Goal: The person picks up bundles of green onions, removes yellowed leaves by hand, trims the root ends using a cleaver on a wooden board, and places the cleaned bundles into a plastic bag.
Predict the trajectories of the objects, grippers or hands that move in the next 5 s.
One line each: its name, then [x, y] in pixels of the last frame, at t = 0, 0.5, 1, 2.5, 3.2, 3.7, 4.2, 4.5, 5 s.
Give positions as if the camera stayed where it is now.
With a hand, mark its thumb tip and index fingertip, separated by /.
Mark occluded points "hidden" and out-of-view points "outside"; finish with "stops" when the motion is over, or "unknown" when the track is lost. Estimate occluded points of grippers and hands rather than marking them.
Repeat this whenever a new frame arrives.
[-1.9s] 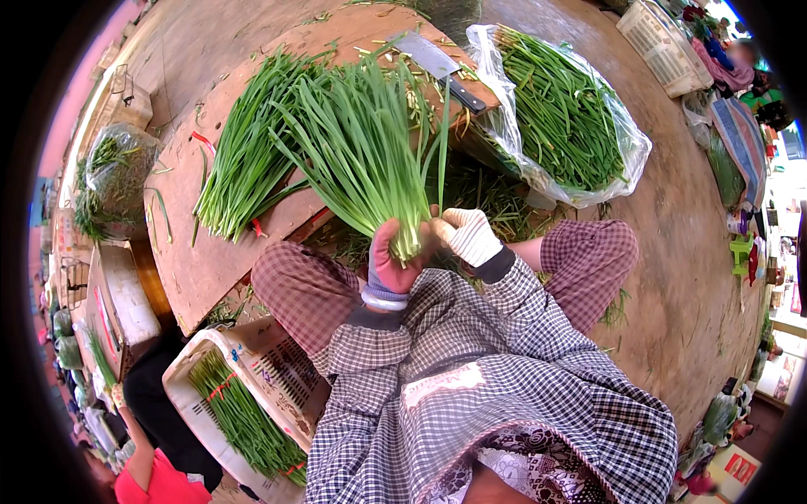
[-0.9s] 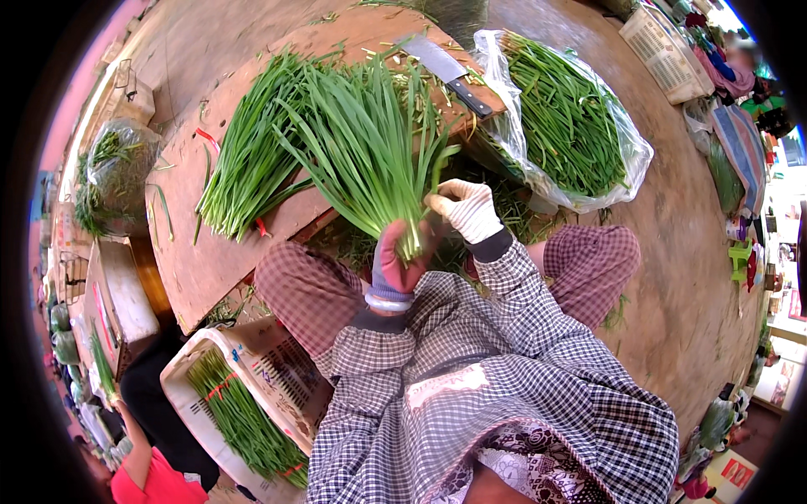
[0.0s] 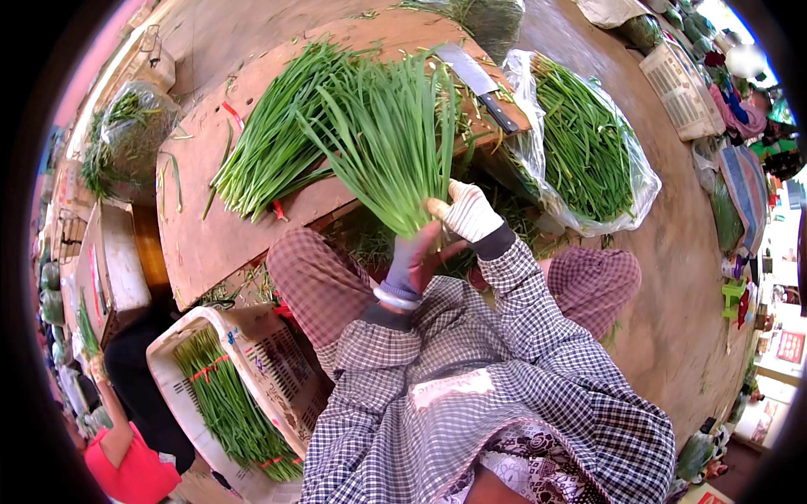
bunch of trimmed green onions: [397, 151] [393, 151] [394, 136] [441, 153] [434, 154] [419, 153] [390, 161] [394, 161] [390, 155]
left hand: [432, 226]/[437, 206] [434, 226]/[437, 215] [439, 222]/[434, 208] [456, 248]/[425, 210] [449, 244]/[435, 220] [441, 236]/[438, 225] [391, 219]/[429, 211] [398, 223]/[430, 213] [407, 227]/[427, 218]
right hand: [427, 204]/[438, 193] [443, 187]/[466, 180] [397, 211]/[414, 196] [432, 225]/[432, 204] [429, 237]/[430, 223] [421, 227]/[430, 203] [429, 203]/[429, 202] [436, 205]/[440, 199] [422, 224]/[430, 223]

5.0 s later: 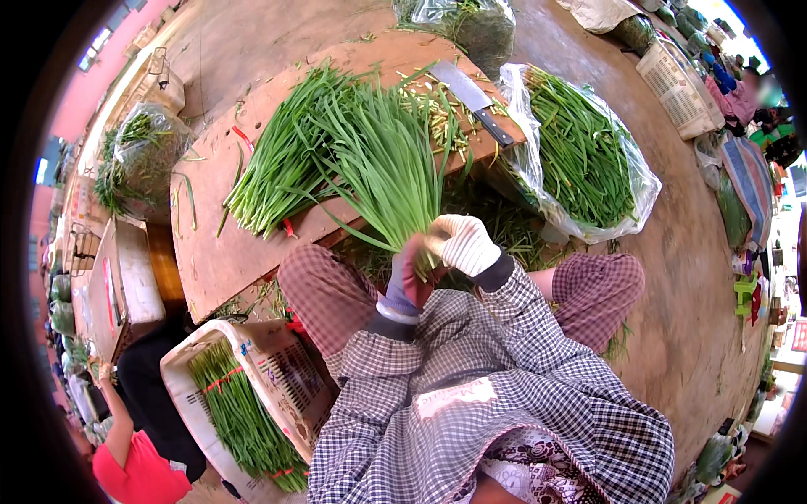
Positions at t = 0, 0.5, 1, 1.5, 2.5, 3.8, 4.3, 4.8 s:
bunch of trimmed green onions: [391, 174] [395, 165] [395, 178] [394, 174] [392, 167] [412, 159] [409, 165] [409, 170]
left hand: [410, 242]/[429, 232] [412, 237]/[429, 232] [413, 234]/[428, 228] [422, 240]/[434, 232] [435, 247]/[424, 231] [436, 243]/[430, 236] [437, 252]/[428, 244] [433, 252]/[425, 243]
right hand: [423, 238]/[431, 237] [426, 249]/[431, 243] [471, 231]/[479, 231] [426, 226]/[431, 223] [404, 258]/[423, 205] [433, 228]/[437, 214] [432, 149]/[442, 127] [500, 147]/[508, 145]

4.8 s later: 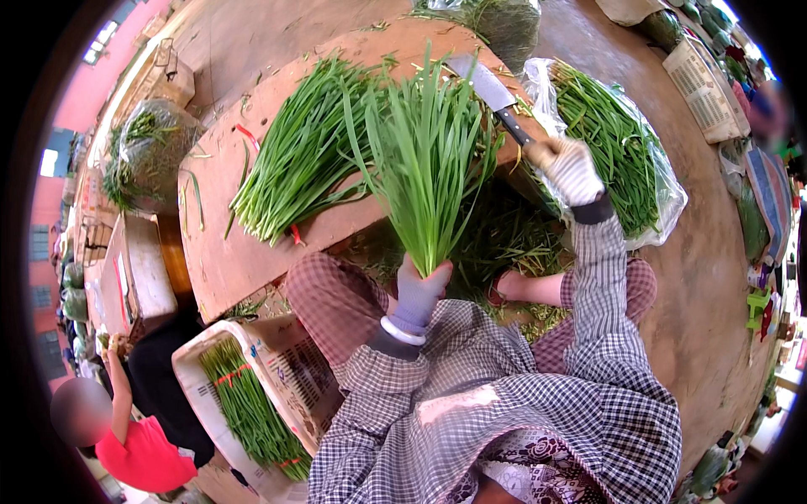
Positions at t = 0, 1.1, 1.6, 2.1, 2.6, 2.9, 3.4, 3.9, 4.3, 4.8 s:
bunch of trimmed green onions: [424, 174] [420, 172] [416, 175] [435, 172] [456, 220] [464, 103] [317, 141] [308, 142] [300, 153] [315, 142]
left hand: [447, 263]/[438, 253] [454, 261]/[450, 251] [453, 265]/[458, 252] [444, 275]/[440, 270] [347, 254]/[351, 215] [335, 174]/[339, 122] [258, 220]/[245, 190] [261, 242]/[239, 192] [250, 162]/[250, 167] [297, 214]/[272, 168]
right hand: [524, 154]/[532, 151] [433, 215]/[454, 215] [441, 207]/[452, 206] [435, 225]/[435, 208] [554, 206]/[557, 206] [544, 216]/[548, 213] [403, 249]/[406, 240] [310, 222]/[326, 214] [299, 223]/[319, 214] [313, 205]/[326, 202]

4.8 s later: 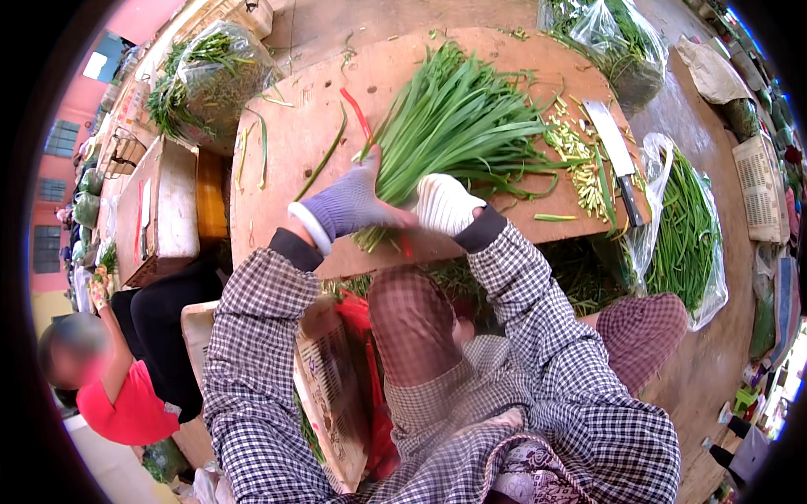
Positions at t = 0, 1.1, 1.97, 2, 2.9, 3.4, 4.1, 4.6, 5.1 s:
bunch of trimmed green onions: [441, 139] [457, 154] [463, 151] [463, 149] [465, 152] [461, 159] [464, 165] [435, 157] [409, 156]
left hand: [405, 214]/[380, 147] [397, 240]/[382, 166] [412, 235]/[385, 172] [416, 234]/[385, 172] [415, 244]/[380, 185] [419, 249]/[392, 190] [417, 240]/[404, 195] [400, 240]/[377, 181] [356, 226]/[330, 164]
right hand: [417, 205]/[431, 206] [414, 244]/[412, 238] [415, 223]/[410, 216] [419, 215]/[413, 206] [435, 215]/[426, 196] [464, 243]/[456, 224] [541, 257]/[538, 245] [681, 302]/[685, 296] [692, 274]/[698, 271]

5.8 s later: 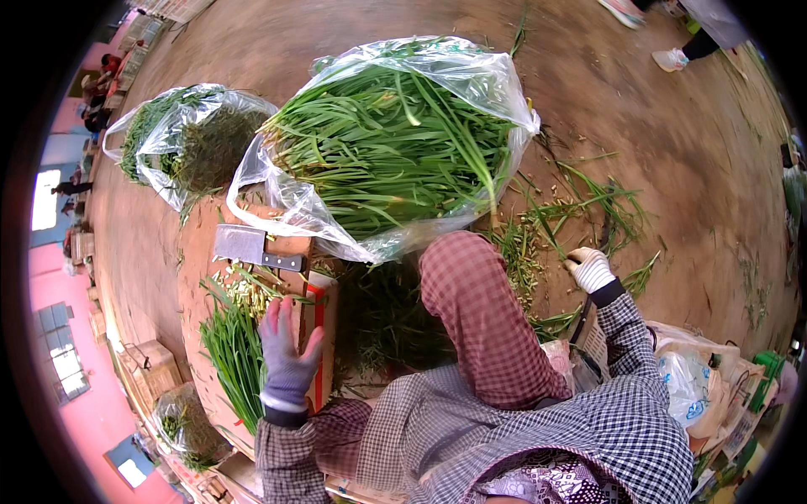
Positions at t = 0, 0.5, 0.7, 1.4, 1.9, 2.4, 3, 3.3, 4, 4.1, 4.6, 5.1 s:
few green onion stalks: [460, 145] [438, 161] [446, 162] [416, 148] [366, 156] [355, 162] [348, 259] [306, 283] [303, 284] [303, 288] [263, 302] [253, 293]
left hand: [318, 333]/[290, 298] [448, 223]/[438, 211] [453, 223]/[440, 212] [420, 214]/[427, 205] [375, 201]/[384, 197] [372, 246]/[365, 240] [356, 287]/[367, 281] [321, 293]/[332, 291] [347, 306]/[348, 299] [343, 310]/[348, 300] [285, 314]/[289, 300] [280, 325]/[264, 312]
right hand: [565, 259]/[568, 254] [514, 254]/[518, 246] [466, 234]/[468, 224] [433, 201]/[434, 201] [481, 255]/[490, 247] [376, 252]/[391, 229] [373, 300]/[379, 298] [412, 304]/[426, 299] [370, 332]/[375, 323] [369, 332]/[374, 328] [405, 331]/[415, 319] [391, 137]/[381, 97]

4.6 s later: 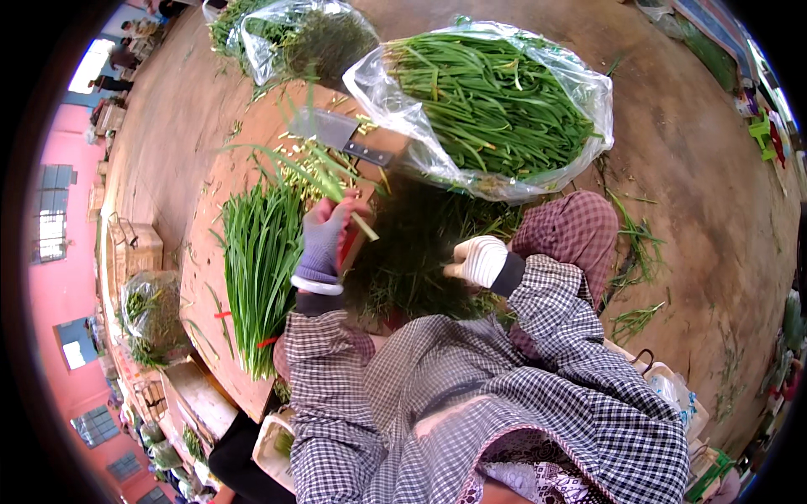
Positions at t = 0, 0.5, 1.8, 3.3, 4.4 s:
few green onion stalks: [322, 186] [311, 177] [316, 171] stops
bunch of untrimmed green onions: hidden hidden [471, 100] [506, 122] [540, 126]
left hand: [349, 199]/[355, 191] [330, 214]/[315, 198] [438, 80]/[440, 85] [458, 73]/[478, 78] [492, 105]/[492, 103]
right hand: [451, 265]/[460, 260] [505, 97]/[507, 64] [494, 117]/[496, 108] [491, 122]/[489, 88] [536, 94]/[521, 93]

